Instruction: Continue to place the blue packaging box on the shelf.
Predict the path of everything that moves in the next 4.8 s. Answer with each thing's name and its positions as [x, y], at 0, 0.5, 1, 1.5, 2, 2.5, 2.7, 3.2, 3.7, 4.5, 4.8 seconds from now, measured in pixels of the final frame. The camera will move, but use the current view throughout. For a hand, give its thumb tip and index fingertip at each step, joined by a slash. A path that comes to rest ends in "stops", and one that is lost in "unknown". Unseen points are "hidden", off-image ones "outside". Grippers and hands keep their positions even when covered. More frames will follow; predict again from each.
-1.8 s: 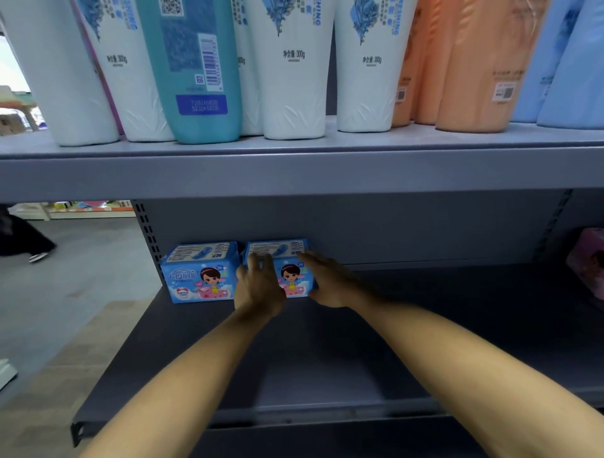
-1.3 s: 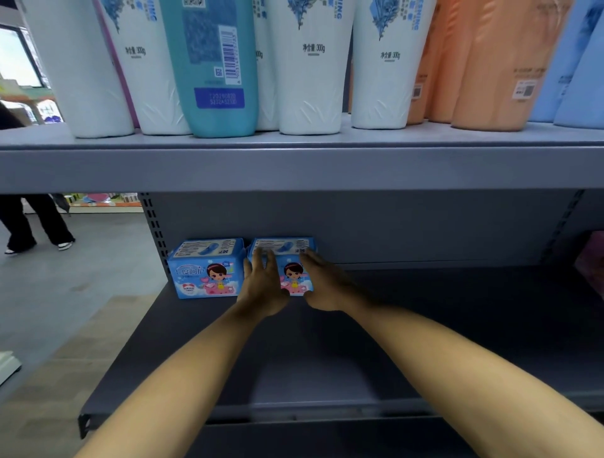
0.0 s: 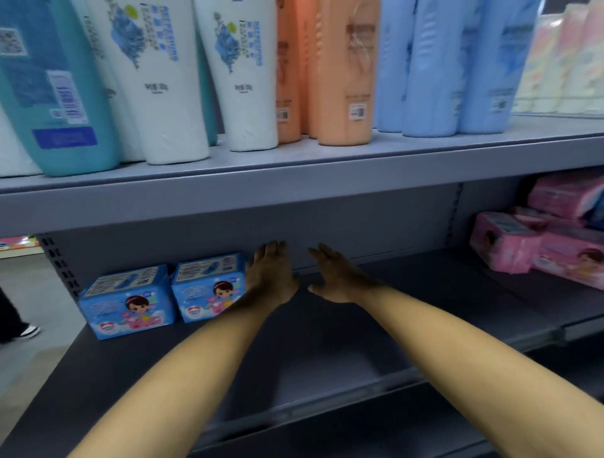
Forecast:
left hand: [299, 269]/[281, 233] [426, 251]/[407, 235] [538, 242]/[522, 234] [580, 222]/[569, 207] [602, 204]/[603, 182] outside outside outside outside outside outside/[576, 196]
right hand: [307, 285]/[309, 242] [429, 266]/[431, 235] [554, 267]/[543, 253] [598, 249]/[583, 237] outside outside outside outside outside outside outside

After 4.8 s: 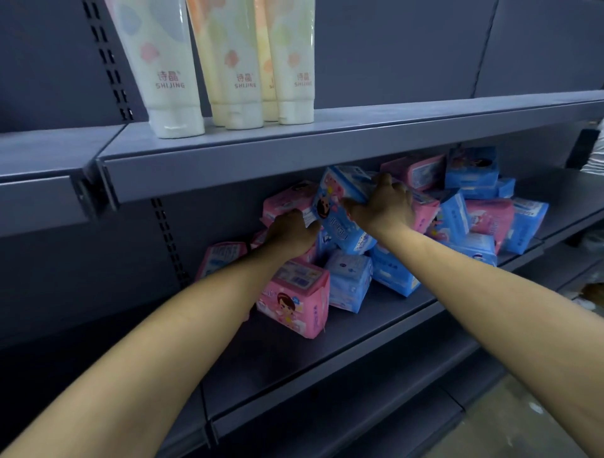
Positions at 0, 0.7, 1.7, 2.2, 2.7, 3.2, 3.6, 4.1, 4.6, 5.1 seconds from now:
blue sanitary pad pack with cartoon girl: [345, 210] [326, 203] [149, 256] [28, 305] outside outside outside outside outside outside
left hand: [317, 221]/[298, 221] [312, 199]/[310, 209] [121, 289]/[102, 253] outside outside outside outside outside outside outside
right hand: [341, 199]/[376, 183] [334, 181]/[358, 187] [147, 252]/[173, 234] [12, 324]/[79, 265] outside outside outside outside outside outside

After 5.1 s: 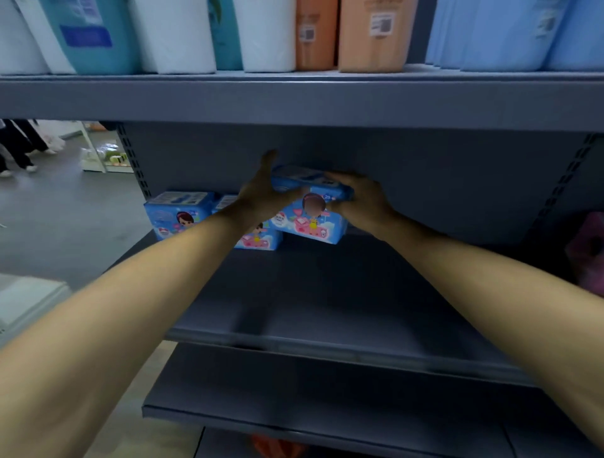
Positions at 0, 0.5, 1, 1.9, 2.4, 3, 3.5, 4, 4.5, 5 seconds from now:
blue sanitary pad pack with cartoon girl: [310, 205] [288, 192] [262, 189] [172, 179] [155, 175] [134, 188] [128, 211] [145, 240] [144, 240] [149, 235]
left hand: [306, 186]/[279, 154] [289, 192]/[273, 155] [262, 191]/[243, 158] [183, 180]/[170, 151] [169, 176]/[156, 150] [152, 189]/[138, 160] [146, 209]/[134, 178] [151, 237]/[150, 214] [142, 243]/[138, 215] [148, 237]/[152, 208]
right hand: [324, 203]/[323, 170] [299, 199]/[309, 161] [283, 193]/[283, 156] [197, 180]/[200, 154] [182, 176]/[184, 151] [162, 187]/[170, 162] [155, 210]/[168, 183] [177, 239]/[180, 213] [171, 244]/[190, 206] [180, 238]/[179, 209]

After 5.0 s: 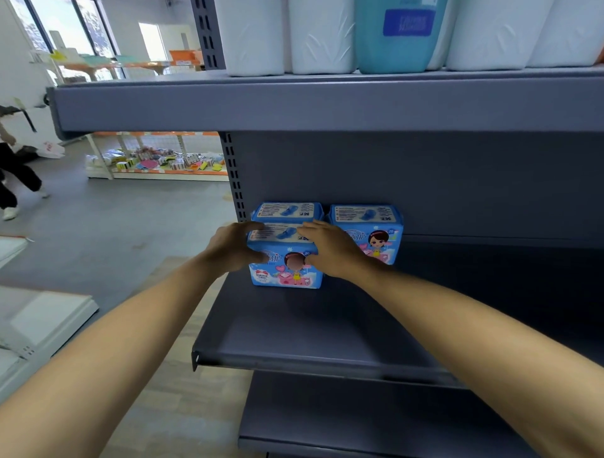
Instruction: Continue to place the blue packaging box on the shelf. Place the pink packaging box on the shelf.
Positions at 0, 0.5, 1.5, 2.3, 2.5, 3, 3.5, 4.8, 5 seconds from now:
left hand: [266, 256]/[261, 222] [264, 261]/[263, 224] [271, 262]/[273, 229] [301, 254]/[299, 216] [332, 237]/[329, 212] [487, 248]/[478, 215] outside outside outside
right hand: [305, 256]/[298, 224] [305, 257]/[304, 225] [306, 255]/[297, 227] [307, 256]/[303, 205] [327, 246]/[329, 200] [481, 251]/[482, 210] outside outside outside

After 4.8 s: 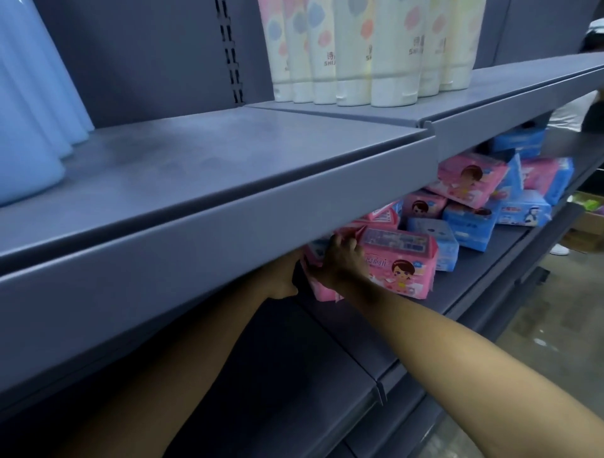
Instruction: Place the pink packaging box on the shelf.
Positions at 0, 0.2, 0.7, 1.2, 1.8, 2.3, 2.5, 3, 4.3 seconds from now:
pink sanitary pad pack with cartoon girl: [321, 269] [320, 266] [308, 290] [241, 351] [104, 427] [71, 422] [61, 417] [24, 421] outside
left hand: [297, 292]/[303, 243] [290, 292]/[295, 238] [290, 295]/[289, 236] [227, 381]/[215, 307] outside/[28, 417] outside/[1, 418] outside outside outside
right hand: [305, 266]/[335, 237] [307, 265]/[334, 235] [308, 294]/[306, 249] [260, 360]/[237, 307] [141, 422]/[98, 372] [109, 407]/[66, 372] [98, 400]/[49, 369] [63, 405]/[10, 376] [7, 426]/outside

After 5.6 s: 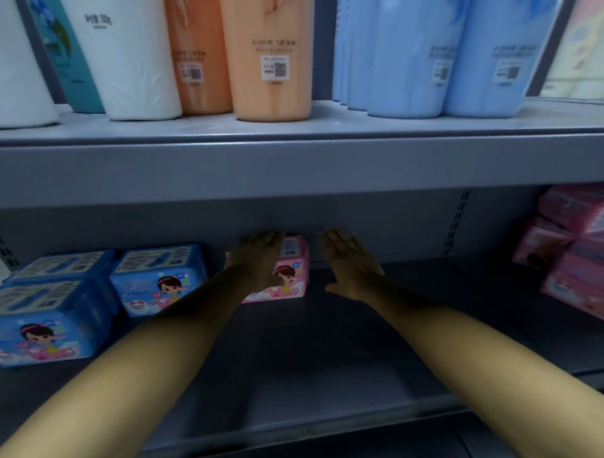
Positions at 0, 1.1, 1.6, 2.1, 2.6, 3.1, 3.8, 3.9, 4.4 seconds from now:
pink sanitary pad pack with cartoon girl: [577, 280] [577, 280] outside outside [581, 282] [538, 261] [501, 255] [487, 260] [447, 258]
left hand: [286, 279]/[281, 225] [508, 284]/[528, 234] [587, 282]/outside outside [602, 305]/outside [565, 297]/[588, 250] [511, 251]/[487, 210] [498, 241]/[462, 200] [451, 258]/[435, 223]
right hand: [323, 282]/[323, 226] [556, 283]/[564, 234] outside outside outside [578, 245]/[554, 274] [520, 258]/[507, 241] [515, 265]/[510, 242] [471, 271]/[463, 223]

